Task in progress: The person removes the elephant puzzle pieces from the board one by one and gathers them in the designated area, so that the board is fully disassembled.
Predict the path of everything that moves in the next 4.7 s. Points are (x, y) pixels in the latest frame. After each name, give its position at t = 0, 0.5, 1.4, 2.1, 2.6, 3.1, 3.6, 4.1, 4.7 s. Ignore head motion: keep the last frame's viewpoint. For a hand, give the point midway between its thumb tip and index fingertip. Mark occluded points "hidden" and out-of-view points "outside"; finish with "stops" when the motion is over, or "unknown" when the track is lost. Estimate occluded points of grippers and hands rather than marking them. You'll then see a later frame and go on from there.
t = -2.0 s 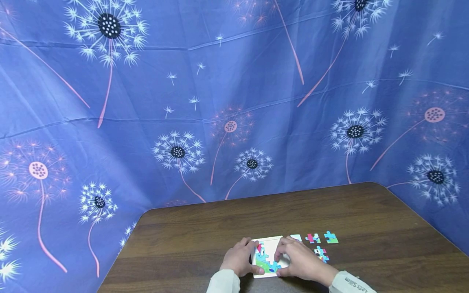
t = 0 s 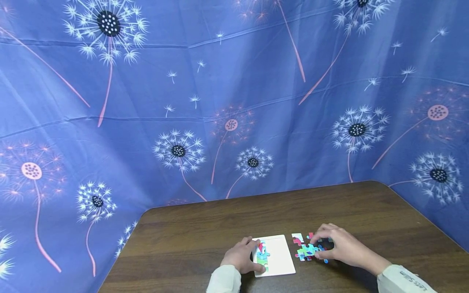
blue and green puzzle piece: (308, 251) (324, 248) (340, 251) stops
right hand: (318, 255) (333, 252) (352, 256) (332, 247) (309, 243) (292, 244) (278, 249) (270, 252) (270, 253)

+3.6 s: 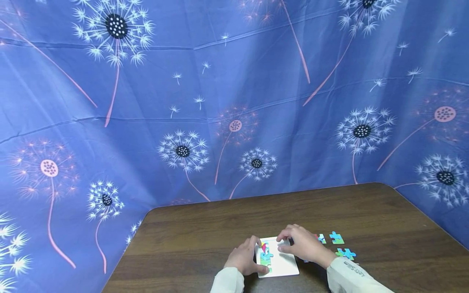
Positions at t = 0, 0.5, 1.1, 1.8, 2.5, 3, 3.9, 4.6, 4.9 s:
yellow and red puzzle piece: (265, 247) (265, 247) (264, 247) (265, 247) (267, 246) (274, 244) (298, 254) (311, 270) (312, 274)
right hand: (282, 250) (274, 253) (273, 254) (274, 253) (276, 251) (282, 248) (305, 259) (320, 275) (321, 279)

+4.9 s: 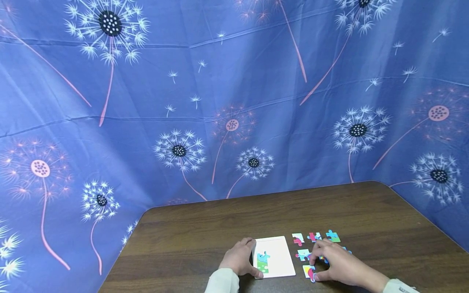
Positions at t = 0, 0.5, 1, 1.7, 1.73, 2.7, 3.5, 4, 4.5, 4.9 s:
light blue and white puzzle piece: (263, 257) (263, 257) (263, 257) (262, 255) (262, 255) hidden (276, 254) (294, 252) (310, 261) (321, 265)
right hand: (318, 278) (308, 270) (282, 261) (268, 260) (268, 260) unknown

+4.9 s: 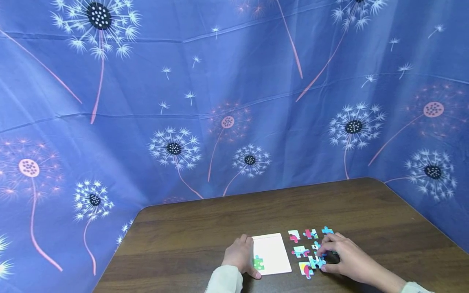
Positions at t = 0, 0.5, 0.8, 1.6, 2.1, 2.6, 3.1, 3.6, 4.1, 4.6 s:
light blue and white puzzle piece: (317, 262) (324, 269) stops
green corner puzzle piece: (259, 264) (259, 264) (259, 264) (259, 264) (258, 263) (261, 258) (267, 257) (284, 254) (306, 257) (329, 261)
right hand: (325, 269) (332, 276) (324, 271) (279, 263) (266, 266) (268, 265) (274, 264) (290, 261) (314, 263) (337, 267)

